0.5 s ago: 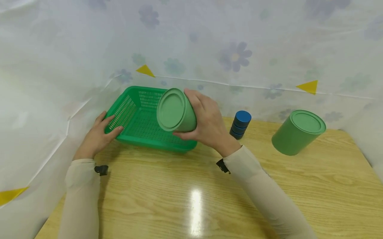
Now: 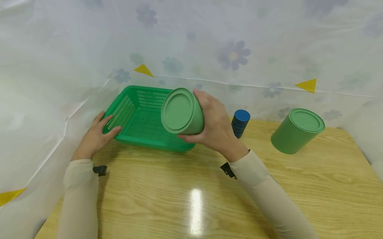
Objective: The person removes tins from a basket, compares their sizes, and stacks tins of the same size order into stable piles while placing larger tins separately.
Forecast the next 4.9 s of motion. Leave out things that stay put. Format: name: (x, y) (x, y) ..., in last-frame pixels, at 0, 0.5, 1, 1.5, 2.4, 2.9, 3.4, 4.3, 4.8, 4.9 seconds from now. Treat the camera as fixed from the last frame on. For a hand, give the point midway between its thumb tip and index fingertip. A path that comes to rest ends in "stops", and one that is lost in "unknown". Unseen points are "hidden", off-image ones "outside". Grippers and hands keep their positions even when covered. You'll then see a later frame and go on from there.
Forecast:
large green tin: (183, 113) (193, 116) (208, 123) (227, 132) (279, 146) (296, 154) (310, 160) (312, 163) stops
right hand: (188, 115) (198, 119) (212, 123) (231, 129) (286, 143) (305, 151) (323, 157) (327, 162) stops

